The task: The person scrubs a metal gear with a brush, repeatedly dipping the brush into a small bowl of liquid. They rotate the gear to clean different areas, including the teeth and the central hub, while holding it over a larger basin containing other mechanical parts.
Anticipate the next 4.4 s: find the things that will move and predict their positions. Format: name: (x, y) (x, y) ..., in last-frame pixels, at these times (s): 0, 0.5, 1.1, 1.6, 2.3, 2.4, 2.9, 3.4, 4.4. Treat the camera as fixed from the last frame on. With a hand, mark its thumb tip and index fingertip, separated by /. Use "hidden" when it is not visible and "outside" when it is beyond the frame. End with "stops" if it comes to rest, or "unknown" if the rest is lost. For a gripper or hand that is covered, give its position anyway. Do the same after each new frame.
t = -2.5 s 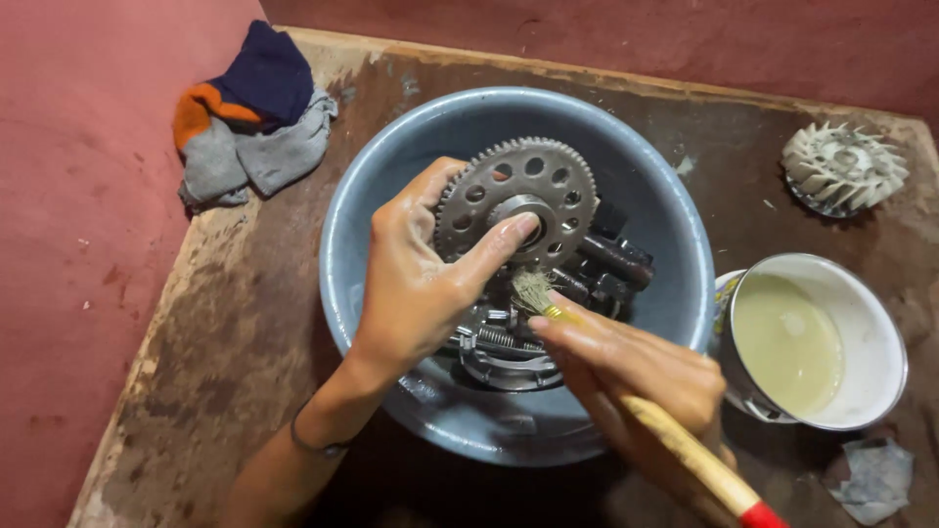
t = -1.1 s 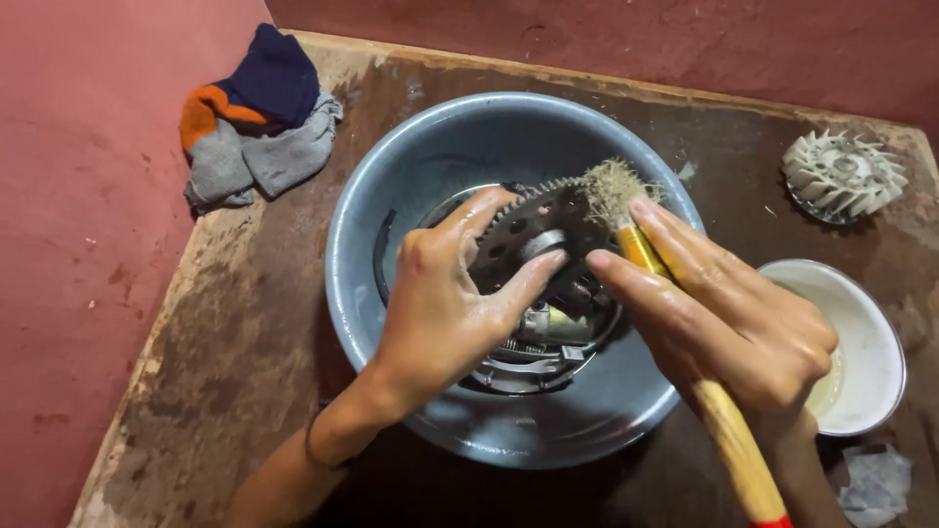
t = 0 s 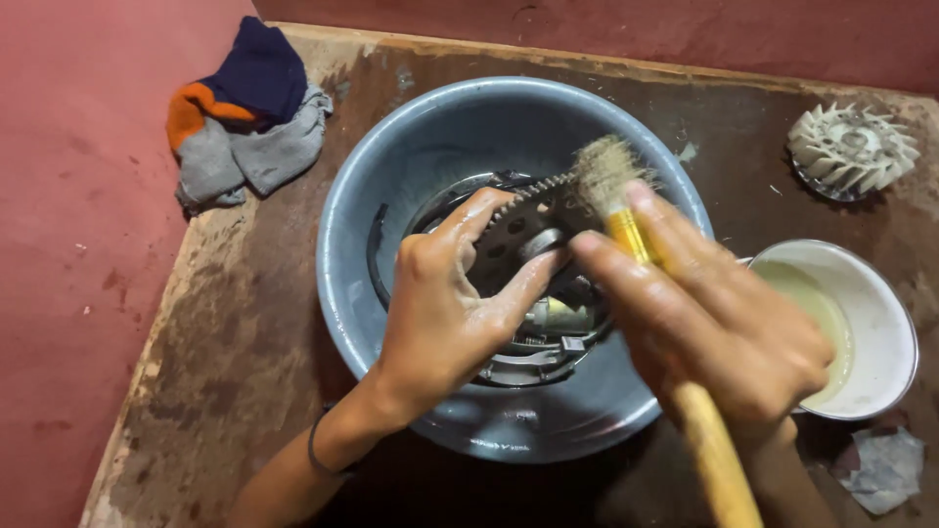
perforated metal gear: (538, 242) (536, 236) (549, 251) (532, 235) (539, 239) (534, 225) (538, 224) (549, 215) (540, 202)
yellow paintbrush with red tip: (678, 352) (618, 385) (697, 362) (701, 365) (771, 335) (765, 349) (697, 389) (705, 390) (694, 288)
left hand: (548, 270)/(534, 216) (545, 272)/(537, 211) (568, 267)/(557, 223) (552, 252)/(542, 209) (556, 253)/(548, 212) (552, 241)/(540, 206) (555, 232)/(538, 205) (557, 226)/(538, 199) (540, 213)/(527, 180)
right hand: (598, 259)/(582, 240) (574, 299)/(546, 278) (632, 276)/(622, 258) (630, 282)/(622, 263) (671, 236)/(667, 215) (669, 252)/(665, 229) (631, 314)/(625, 287) (638, 330)/(631, 298) (617, 273)/(613, 229)

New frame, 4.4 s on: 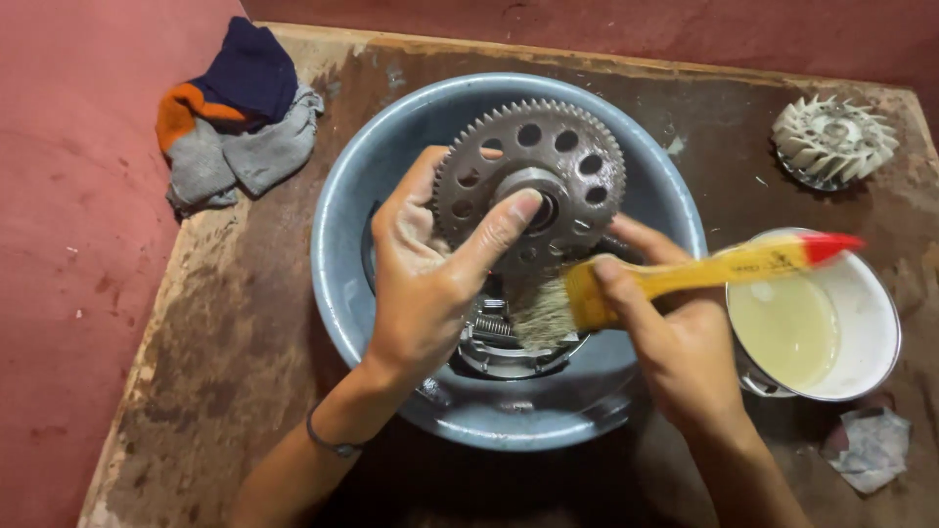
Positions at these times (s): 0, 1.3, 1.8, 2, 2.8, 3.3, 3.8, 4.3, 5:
perforated metal gear: (528, 194) (521, 188) (526, 185) (531, 198) (534, 194) (512, 174) (521, 182) (495, 161) (502, 168)
yellow paintbrush with red tip: (682, 276) (726, 289) (739, 290) (772, 271) (790, 259) (737, 290) (736, 300) (919, 304) (866, 283)
left hand: (528, 204)/(514, 172) (524, 194)/(521, 159) (527, 194)/(526, 161) (535, 205)/(533, 165) (536, 201)/(536, 161) (518, 185)/(514, 141) (525, 190)/(523, 151) (493, 172)/(486, 145) (498, 178)/(491, 146)
right hand: (606, 264)/(602, 220) (627, 250)/(619, 226) (694, 234)/(689, 219) (722, 215)/(716, 200) (718, 207)/(715, 191) (673, 230)/(672, 211) (677, 255)/(669, 237) (863, 296)/(847, 282) (830, 261)/(811, 262)

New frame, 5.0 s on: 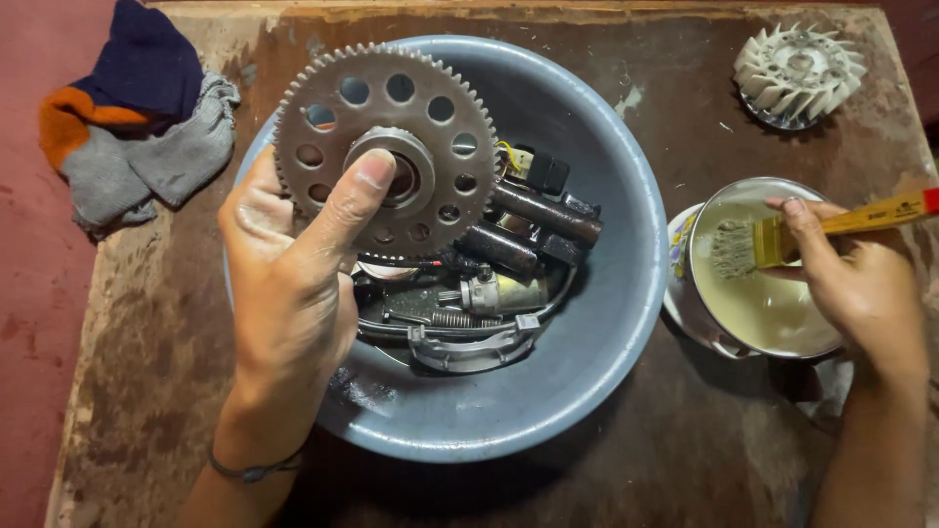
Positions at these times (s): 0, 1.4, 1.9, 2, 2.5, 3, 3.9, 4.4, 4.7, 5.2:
perforated metal gear: (386, 157) (387, 164) (392, 160) (395, 159) (424, 168) (397, 167) (402, 168) (393, 165) (429, 179) (420, 236)
yellow paintbrush with red tip: (829, 229) (837, 237) (822, 251) (817, 255) (781, 286) (645, 290) (642, 290) (603, 328) (557, 377) (498, 289)
left hand: (380, 169)/(371, 132) (376, 169)/(379, 131) (379, 166)/(379, 131) (381, 166)/(383, 132) (415, 171)/(415, 133) (379, 167)/(367, 125) (383, 175)/(393, 132) (289, 157)/(410, 113) (301, 155)/(402, 91) (306, 180)/(425, 146)
right hand: (790, 210)/(773, 212) (831, 216)/(792, 214) unknown

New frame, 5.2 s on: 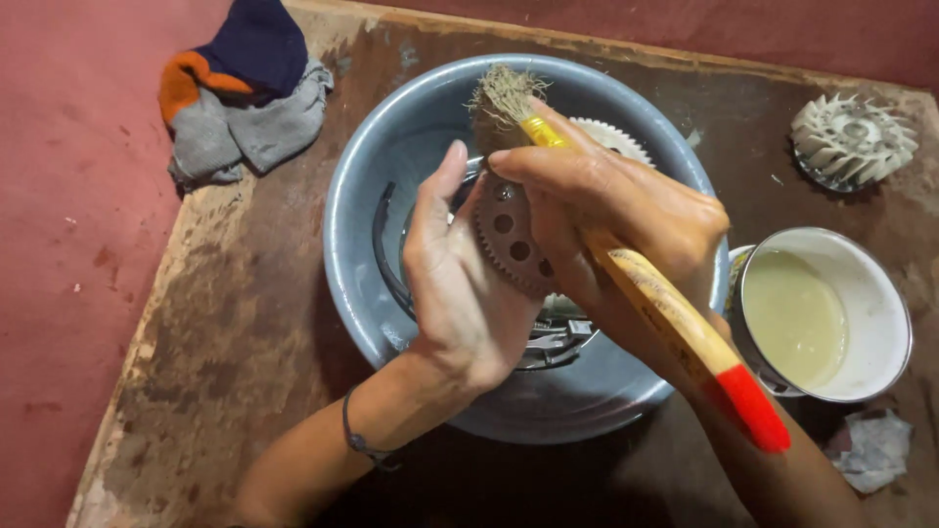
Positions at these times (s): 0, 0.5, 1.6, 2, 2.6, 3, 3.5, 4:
perforated metal gear: (546, 217) (566, 193) (556, 204) (571, 192) (569, 203) (552, 208) (550, 230) (547, 215)
yellow paintbrush with red tip: (628, 267) (661, 234) (733, 326) (695, 355) (711, 315) (702, 345) (718, 328) (712, 363)
left hand: (447, 156)/(549, 143) (584, 247)/(588, 193) (569, 241)/(575, 194) (562, 230)/(555, 202) (575, 229)/(560, 204) (563, 241)/(558, 207) (568, 264)/(558, 225) (566, 247)/(562, 210)
right hand: (532, 187)/(518, 157) (614, 142)/(605, 125) (619, 253)/(604, 235) (609, 271)/(594, 255) (653, 230)/(633, 217) (646, 270)/(614, 249) (668, 338)/(607, 280) (661, 337)/(608, 292)

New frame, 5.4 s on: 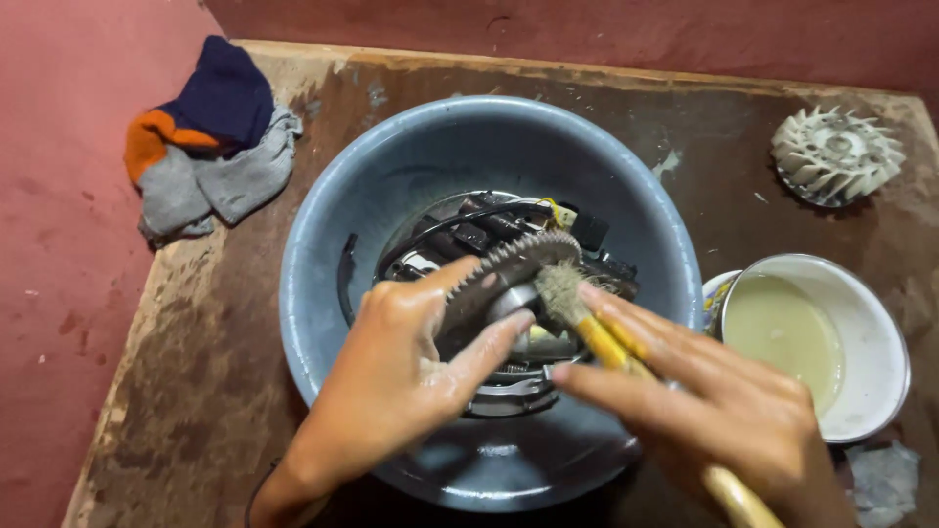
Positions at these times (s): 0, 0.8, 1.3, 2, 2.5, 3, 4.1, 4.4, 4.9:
perforated metal gear: (506, 293) (509, 297) (482, 256) (489, 237) (505, 244) (506, 238) (496, 226) (494, 227) (503, 233)
yellow paintbrush with red tip: (668, 418) (650, 416) (662, 416) (707, 386) (693, 418) (648, 416) (666, 410) (671, 404) (671, 399)
left hand: (520, 324)/(522, 287) (520, 332)/(523, 294) (499, 286)/(502, 240) (502, 259)/(510, 230) (516, 268)/(521, 231) (515, 255)/(522, 230) (501, 244)/(520, 216) (500, 243)/(523, 217) (508, 243)/(527, 220)
right hand: (622, 407)/(574, 362) (628, 426)/(566, 374) (590, 375)/(559, 346) (625, 344)/(591, 320) (593, 363)/(556, 341) (565, 384)/(528, 355) (577, 367)/(540, 343) (588, 366)/(549, 336) (595, 360)/(565, 333)

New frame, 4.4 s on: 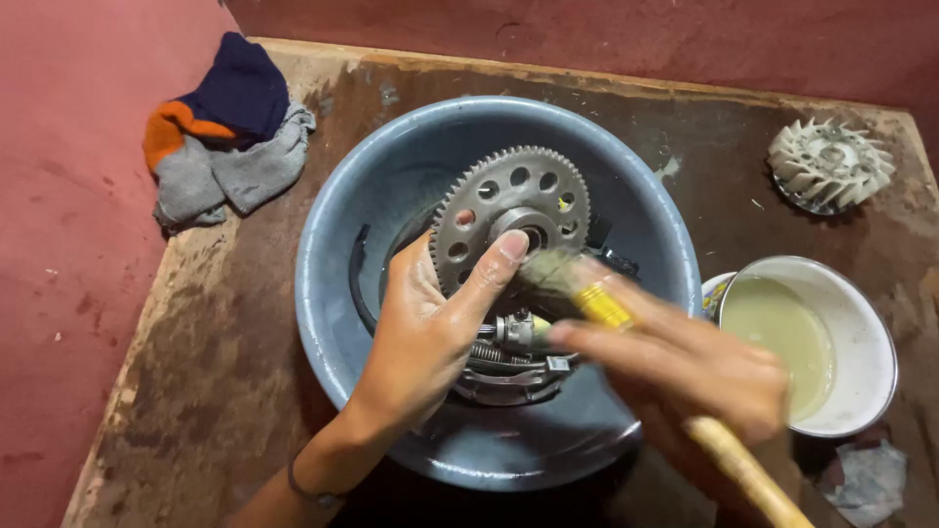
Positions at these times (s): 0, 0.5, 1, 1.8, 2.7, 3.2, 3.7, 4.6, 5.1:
perforated metal gear: (512, 227) (520, 234) (517, 235) (520, 241) (524, 242) (529, 241) (528, 245) (526, 242) (543, 252)
yellow paintbrush with red tip: (675, 396) (676, 391) (600, 432) (604, 428) (695, 391) (691, 401) (721, 383) (623, 428) (646, 439)
left hand: (518, 242)/(539, 220) (525, 243)/(542, 223) (520, 246)/(539, 224) (523, 253)/(548, 232) (528, 258)/(550, 231) (532, 260)/(553, 230) (531, 262)/(551, 230) (532, 262)/(552, 234) (545, 270)/(564, 242)
right hand: (596, 360)/(562, 331) (604, 355)/(577, 328) (565, 381)/(533, 357) (592, 392)/(551, 365) (613, 376)/(586, 332) (625, 362)/(600, 330) (642, 359)/(611, 322) (602, 424)/(559, 376) (592, 451)/(547, 405)

